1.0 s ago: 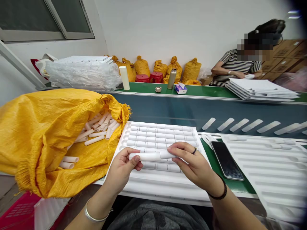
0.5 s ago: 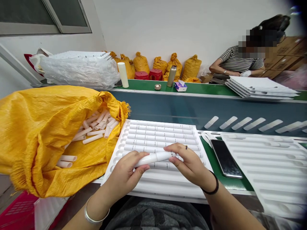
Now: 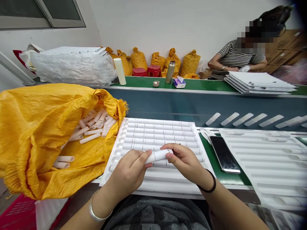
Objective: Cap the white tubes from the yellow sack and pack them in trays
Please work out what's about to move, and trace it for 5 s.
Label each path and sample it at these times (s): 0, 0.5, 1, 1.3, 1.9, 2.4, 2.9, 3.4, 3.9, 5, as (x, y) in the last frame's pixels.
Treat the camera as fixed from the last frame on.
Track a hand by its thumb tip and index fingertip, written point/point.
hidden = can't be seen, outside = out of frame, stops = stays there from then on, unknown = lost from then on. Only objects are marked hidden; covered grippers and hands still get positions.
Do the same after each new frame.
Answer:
white plastic tube: (145, 158) (208, 113) (215, 119) stops
white printed cap: (164, 154) (214, 116) (221, 114) stops
white plastic tube: hidden (95, 135) (110, 139) (124, 143) (146, 160) (141, 167) (158, 142) (206, 117) stops
white printed cap: hidden (185, 166) (185, 166) (188, 166) (174, 157) (165, 159) (170, 142) (212, 111) stops
white plastic tube: hidden hidden hidden hidden hidden hidden hidden (94, 132) (133, 146) (181, 121)
white printed cap: hidden (173, 165) (173, 165) (173, 165) (173, 165) (173, 165) (173, 165) (173, 165) (178, 159) (186, 125)
left hand: (146, 165)/(153, 152) (99, 136)/(98, 133) unknown
right hand: (166, 154)/(161, 151) (193, 120)/(193, 117) (202, 129)/(203, 131) (196, 169)/(190, 165) (180, 160)/(173, 152) (171, 158)/(165, 151) (172, 142)/(171, 137) (199, 124)/(201, 127) (182, 164)/(178, 159) (182, 127)/(182, 124)

